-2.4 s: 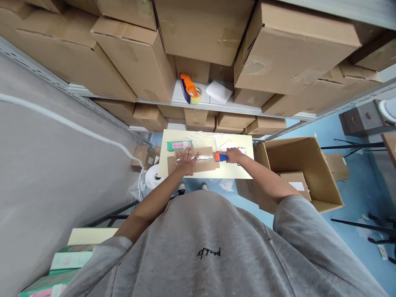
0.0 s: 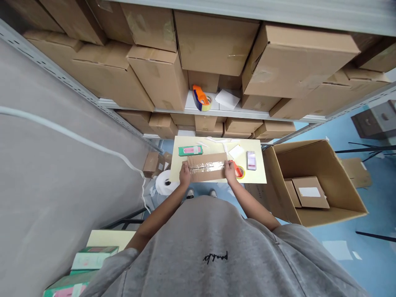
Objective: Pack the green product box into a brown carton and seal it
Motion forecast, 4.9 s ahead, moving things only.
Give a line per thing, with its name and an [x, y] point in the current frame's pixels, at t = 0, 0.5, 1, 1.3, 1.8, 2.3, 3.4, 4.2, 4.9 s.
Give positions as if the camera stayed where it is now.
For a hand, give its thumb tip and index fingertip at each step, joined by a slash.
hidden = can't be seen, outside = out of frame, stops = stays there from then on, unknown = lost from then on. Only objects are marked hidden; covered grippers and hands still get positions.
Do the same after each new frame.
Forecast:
small brown carton: [207, 167] [214, 161] [208, 161] [207, 164] stops
left hand: [185, 163]/[189, 163] [194, 165]/[194, 159] [197, 173]/[189, 163] [186, 169]/[181, 162] [196, 166]/[195, 168] [194, 181]/[198, 154] [194, 156]/[195, 152] [168, 184]/[172, 178] outside
right hand: [227, 160]/[225, 161] [235, 164]/[236, 159] [220, 169]/[222, 164] [231, 166]/[233, 161] [221, 166]/[221, 160] [221, 184]/[218, 157] [221, 177]/[217, 155] [214, 184]/[206, 176] outside

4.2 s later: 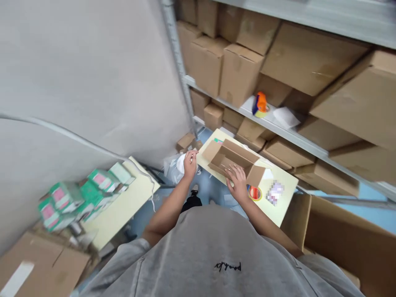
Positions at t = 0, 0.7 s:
left hand: [194, 154]/[199, 153] outside
right hand: [228, 180]/[224, 169] outside/[108, 291]

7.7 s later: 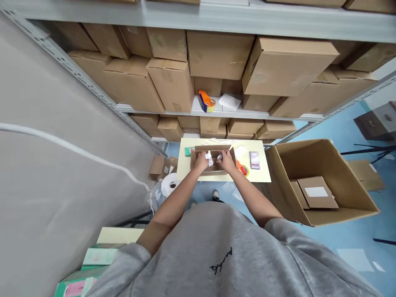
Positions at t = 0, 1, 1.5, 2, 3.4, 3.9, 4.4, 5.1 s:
green product box: [188, 152] [188, 152] [196, 151] [192, 137] [212, 167] [212, 166] [212, 164] hidden
left hand: [209, 160]/[208, 154] [184, 151]/[184, 143] [189, 156]/[191, 148] [183, 142]/[182, 135] unknown
right hand: [219, 159]/[219, 152] [203, 137]/[200, 135] [200, 148]/[195, 140] [203, 139]/[198, 125] [219, 164]/[216, 159] [219, 169]/[215, 165] [216, 162]/[212, 157] [193, 171]/[185, 168]

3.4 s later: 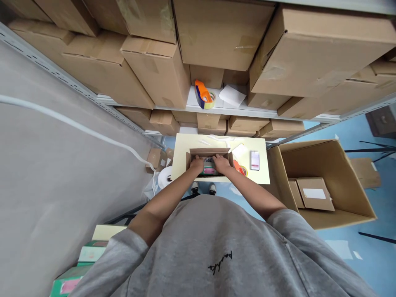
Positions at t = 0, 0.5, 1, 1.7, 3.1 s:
right hand: [216, 168]/[213, 161] [216, 173]/[212, 168] [212, 166]/[209, 159] [186, 182]/[177, 177] outside

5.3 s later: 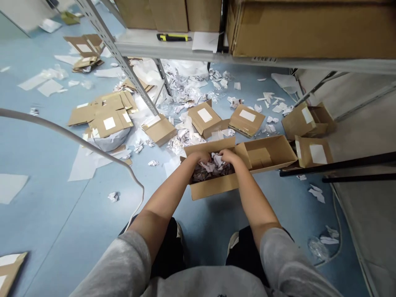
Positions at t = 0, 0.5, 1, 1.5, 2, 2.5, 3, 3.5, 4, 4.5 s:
wad of crumpled paper: [213, 163] [263, 113] hidden hidden hidden hidden hidden hidden hidden hidden
right hand: [217, 162]/[217, 159] [251, 152]/[258, 160] unknown

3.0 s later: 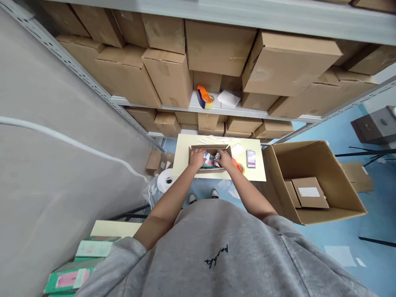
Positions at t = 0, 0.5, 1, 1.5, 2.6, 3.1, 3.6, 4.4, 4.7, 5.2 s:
orange and blue tape dispenser: [237, 166] [237, 166] [237, 166] [237, 166] [237, 165] [237, 164] [229, 154] [214, 156] stops
left hand: [206, 159]/[208, 153] [195, 156]/[193, 150] [202, 166]/[201, 158] [204, 162]/[200, 144] [198, 157]/[194, 149] [203, 160]/[207, 156] [206, 151]/[208, 152] [201, 156]/[200, 158] [192, 154]/[189, 158] [189, 156]/[187, 160]
right hand: [214, 160]/[217, 151] [223, 157]/[225, 151] [221, 165]/[221, 156] [223, 162]/[225, 145] [230, 164]/[234, 160] [233, 167]/[235, 166] [229, 162]/[232, 159] [213, 163]/[217, 156] [216, 158]/[218, 150] [213, 153]/[216, 151]

